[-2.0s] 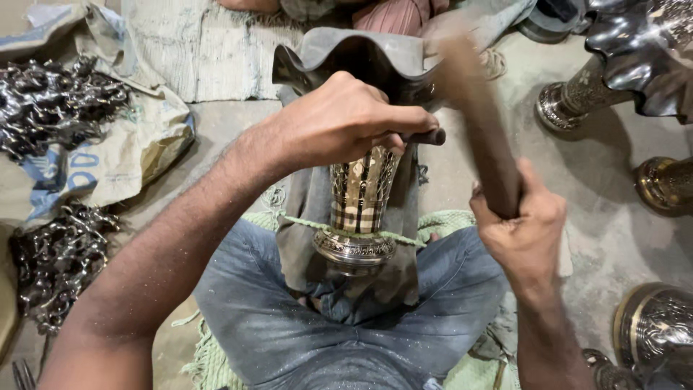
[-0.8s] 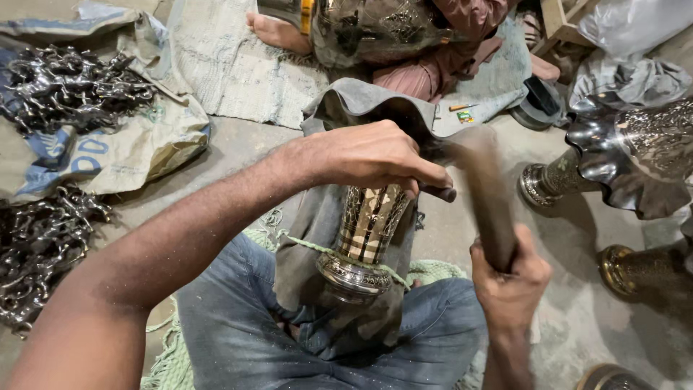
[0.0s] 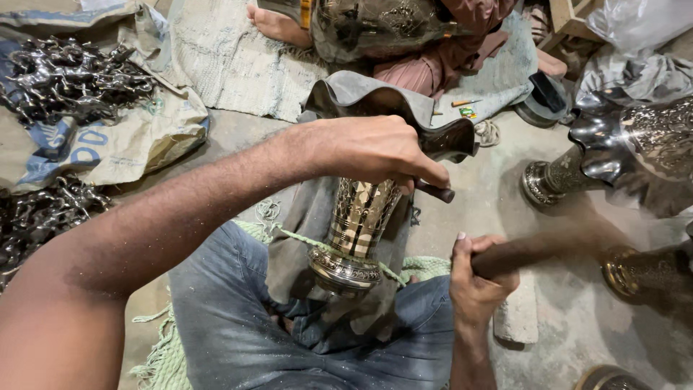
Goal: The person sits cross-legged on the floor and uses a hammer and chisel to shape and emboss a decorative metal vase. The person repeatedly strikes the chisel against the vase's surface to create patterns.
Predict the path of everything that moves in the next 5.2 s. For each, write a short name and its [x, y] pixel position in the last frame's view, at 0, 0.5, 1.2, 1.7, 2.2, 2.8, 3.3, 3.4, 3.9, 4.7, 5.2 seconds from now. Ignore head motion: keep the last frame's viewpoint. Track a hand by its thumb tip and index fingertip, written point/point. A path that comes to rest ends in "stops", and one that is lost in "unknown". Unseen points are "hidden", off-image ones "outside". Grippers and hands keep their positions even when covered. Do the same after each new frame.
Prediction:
small metal chisel: [433, 190] [315, 127] [351, 174] [342, 174] [348, 172] [355, 169] [350, 169] [354, 172] hidden hidden hidden
wooden stick mallet: [541, 247] [500, 249] [476, 138] [384, 111] [328, 152] [404, 121] [395, 126] [396, 133] [337, 151] [336, 154] [348, 166]
left hand: [414, 190]/[447, 183] [338, 141]/[326, 112] [371, 181]/[357, 164] [362, 180]/[352, 165] [361, 185]/[357, 175] [361, 181]/[359, 158] [363, 184]/[353, 154] [364, 184]/[355, 155] [357, 178]/[350, 164] [357, 187]/[350, 170] [352, 188]/[350, 168]
right hand: [457, 241]/[468, 237] [413, 245]/[425, 240] [539, 179]/[548, 154] [487, 146]/[486, 115] [454, 148]/[459, 132] [478, 148]/[490, 124] [476, 136]/[490, 124] [480, 133]/[491, 124] [454, 146]/[453, 143] [451, 151]/[453, 147] [453, 155]/[450, 145]

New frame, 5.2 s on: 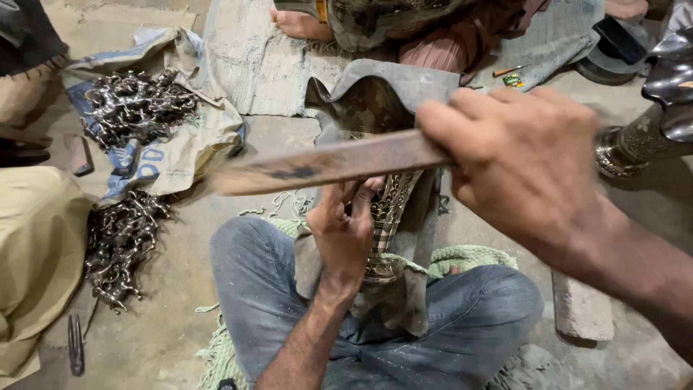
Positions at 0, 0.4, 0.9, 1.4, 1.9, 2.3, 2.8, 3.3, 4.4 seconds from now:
engraved metal vase with wavy rim: [390, 190] [390, 190] [390, 190] [390, 190] [383, 174] [389, 179] [379, 190] stops
small metal chisel: hidden hidden hidden [276, 153] [295, 55] [351, 23] [301, 143] [364, 174] [365, 174]
wooden stick mallet: [341, 160] [339, 155] [381, 152] [409, 100] [584, 65] [600, 111] [573, 237] [626, 153] [369, 133]
left hand: [359, 181]/[353, 162] [358, 181]/[355, 163] [356, 175]/[352, 157] [303, 154]/[294, 143] [314, 54]/[307, 48] [365, 40]/[362, 22] [319, 143]/[305, 130] [382, 183]/[369, 160] [378, 182]/[365, 155]
right hand: [450, 137]/[444, 126] [466, 134]/[470, 139] [447, 121]/[454, 123] [509, 130]/[513, 117] [509, 154]/[534, 109] [502, 162]/[519, 131] [503, 255]/[522, 247] [566, 245]/[581, 229] [483, 177]/[487, 147]

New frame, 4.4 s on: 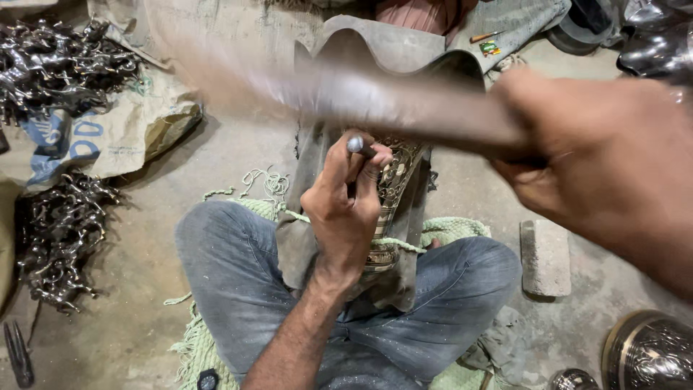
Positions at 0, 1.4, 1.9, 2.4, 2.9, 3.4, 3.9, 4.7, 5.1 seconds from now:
engraved metal vase with wavy rim: [396, 160] [396, 160] [396, 160] [396, 160] [396, 160] [400, 198] [404, 197] [381, 185] [366, 173]
small metal chisel: [361, 147] hidden hidden hidden [244, 123] [370, 102] [492, 82] outside [290, 14]
wooden stick mallet: [368, 100] [366, 139] [388, 134] [372, 136] [465, 98] [545, 226] [543, 227] [556, 101] [630, 133]
left hand: [374, 157]/[362, 126] [363, 161]/[373, 140] [364, 158]/[365, 155] [371, 163]/[366, 154] [272, 124]/[248, 116] [433, 68]/[402, 6] [512, 94]/[468, 87] outside outside/[318, 19]
right hand: [497, 152]/[504, 118] [496, 124]/[498, 105] [502, 133]/[516, 119] [506, 139]/[515, 125] [561, 170]/[566, 150] [489, 254]/[496, 256] [489, 251]/[497, 252] [459, 140]/[457, 114] [453, 127]/[480, 110]

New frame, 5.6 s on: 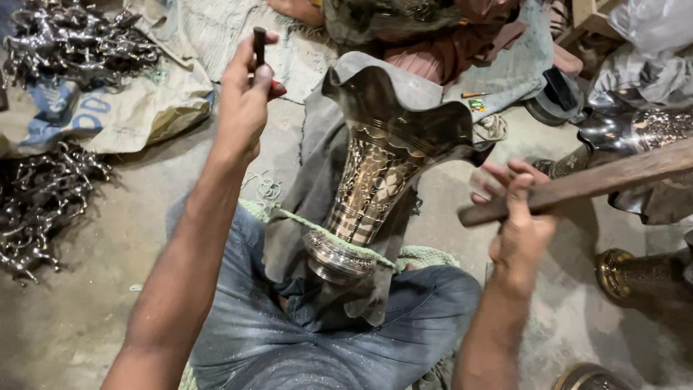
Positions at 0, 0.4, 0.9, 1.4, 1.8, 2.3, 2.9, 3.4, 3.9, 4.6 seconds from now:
small metal chisel: [260, 52] [303, 119] [307, 142] [302, 152] [372, 164] [375, 167] [371, 163] hidden hidden hidden
wooden stick mallet: [579, 184] [587, 142] [523, 130] [536, 132] [480, 127] [435, 136] [392, 101] [389, 157] [387, 148] [354, 148]
left hand: [269, 66]/[269, 36] [323, 132]/[306, 107] [328, 149]/[320, 136] [322, 156]/[309, 145] [381, 178]/[373, 148] [382, 179]/[382, 153] [380, 173]/[378, 148] [372, 179]/[364, 151] [373, 179]/[371, 162] [364, 181]/[368, 168]
right hand: [522, 178]/[515, 167] [529, 206]/[540, 192] [538, 209]/[567, 183] [540, 206]/[567, 185] [528, 190]/[552, 152] [522, 165]/[541, 158] [500, 175]/[515, 147] [490, 175]/[497, 166] [490, 156]/[497, 160] [485, 160]/[487, 160]

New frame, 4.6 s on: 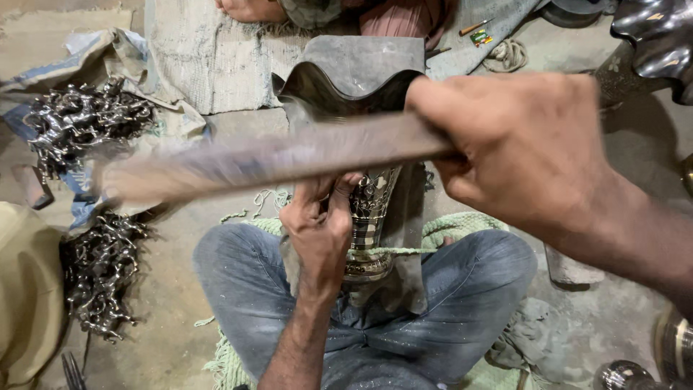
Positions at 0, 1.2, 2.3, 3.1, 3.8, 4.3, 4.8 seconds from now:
small metal chisel: hidden hidden [346, 177] [359, 175] [370, 174] [342, 211] [341, 207]
wooden stick mallet: [292, 158] [272, 133] [414, 97] [397, 172] [417, 122] [381, 183] [396, 177]
left hand: [341, 178]/[339, 164] [344, 176]/[337, 168] [359, 184]/[353, 157] [366, 188]/[356, 173] [374, 180]/[374, 159] [352, 193]/[351, 186] [354, 192]/[349, 189]
right hand: [439, 125]/[439, 125] [432, 124]/[441, 121] [526, 90]/[539, 100] [483, 143]/[500, 148] [499, 117]/[516, 123] [488, 136]/[497, 151] [490, 139]/[494, 150]

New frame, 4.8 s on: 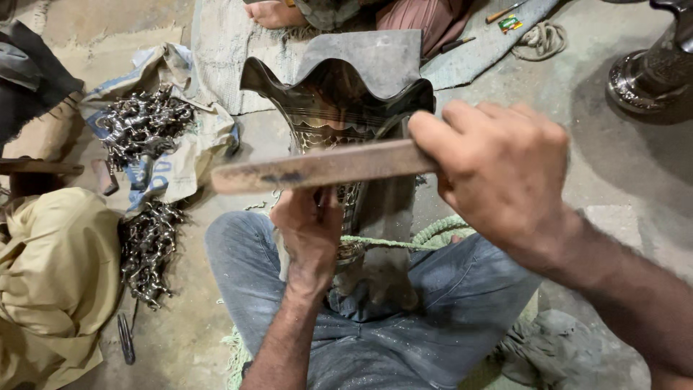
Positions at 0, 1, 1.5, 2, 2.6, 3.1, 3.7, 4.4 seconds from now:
small metal chisel: [318, 197] hidden hidden [298, 127] [359, 142] [362, 139] [365, 141] [366, 145]
wooden stick mallet: [330, 166] [307, 161] [317, 177] [482, 172] [455, 124] [422, 125] [410, 118] [402, 121]
left hand: [331, 184]/[327, 181] [328, 181]/[332, 187] [333, 180]/[338, 177] [302, 141]/[292, 107] [351, 153]/[358, 126] [351, 155]/[356, 127] [354, 155]/[360, 124] [346, 158]/[361, 129]
right hand: [419, 129]/[430, 140] [417, 130]/[428, 138] [414, 130]/[432, 136] [398, 198]/[411, 194] [476, 205]/[498, 143] [482, 193]/[490, 131] [460, 177]/[448, 122] [485, 177]/[470, 124]

